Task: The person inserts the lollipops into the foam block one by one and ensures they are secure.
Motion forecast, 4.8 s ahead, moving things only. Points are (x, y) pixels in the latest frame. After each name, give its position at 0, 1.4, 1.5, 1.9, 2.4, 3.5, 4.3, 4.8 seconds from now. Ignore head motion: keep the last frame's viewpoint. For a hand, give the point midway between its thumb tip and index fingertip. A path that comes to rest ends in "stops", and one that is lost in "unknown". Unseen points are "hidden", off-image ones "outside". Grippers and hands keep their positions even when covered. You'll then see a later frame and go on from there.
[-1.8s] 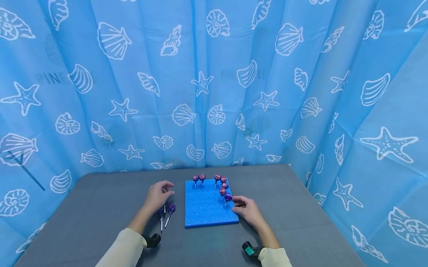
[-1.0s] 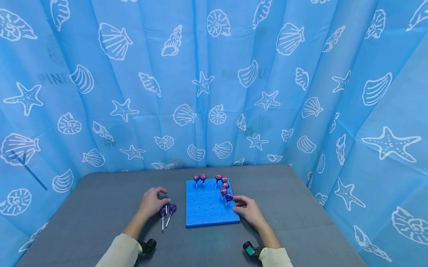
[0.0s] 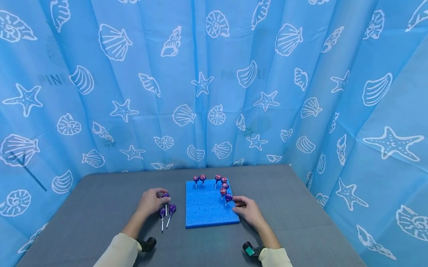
purple wrapped lollipop: (165, 196) (181, 182) (182, 182) (187, 180) (192, 181) (194, 184) stops
left hand: (172, 196) (188, 182) (189, 181) (193, 180) (198, 180) stops

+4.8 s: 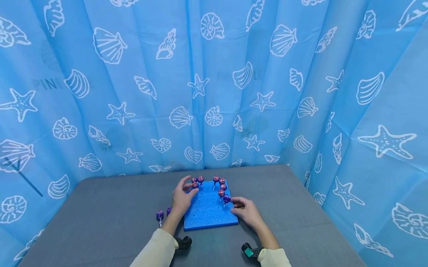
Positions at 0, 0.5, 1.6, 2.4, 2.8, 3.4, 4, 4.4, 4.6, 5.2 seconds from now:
purple wrapped lollipop: (169, 211) (169, 211) (169, 211) (169, 211) (169, 211) (171, 211) (173, 212) (176, 206) (177, 201) (178, 194)
left hand: (198, 182) (197, 183) (194, 185) (179, 199) (177, 206) (178, 209) (180, 211) (182, 205) (183, 200) (185, 193)

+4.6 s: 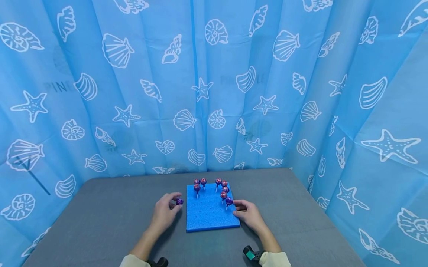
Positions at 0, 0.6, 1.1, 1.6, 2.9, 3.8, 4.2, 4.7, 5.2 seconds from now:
purple wrapped lollipop: (179, 201) (181, 195) (183, 192) (186, 189) (191, 192) stops
left hand: (185, 200) (188, 194) (190, 191) (193, 189) (198, 190) (199, 194) (199, 194) (192, 193) (175, 198)

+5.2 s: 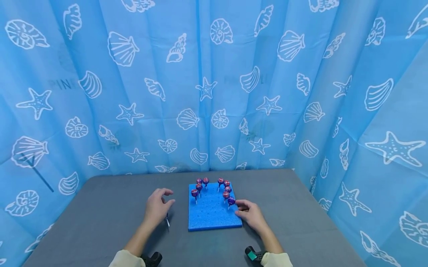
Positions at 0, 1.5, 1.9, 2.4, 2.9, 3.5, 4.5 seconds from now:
purple wrapped lollipop: hidden (165, 214) (166, 213) (168, 210) (174, 205) (185, 198) (195, 198)
left hand: (178, 197) (173, 212) (174, 213) (175, 209) (180, 205) (193, 198) (204, 198)

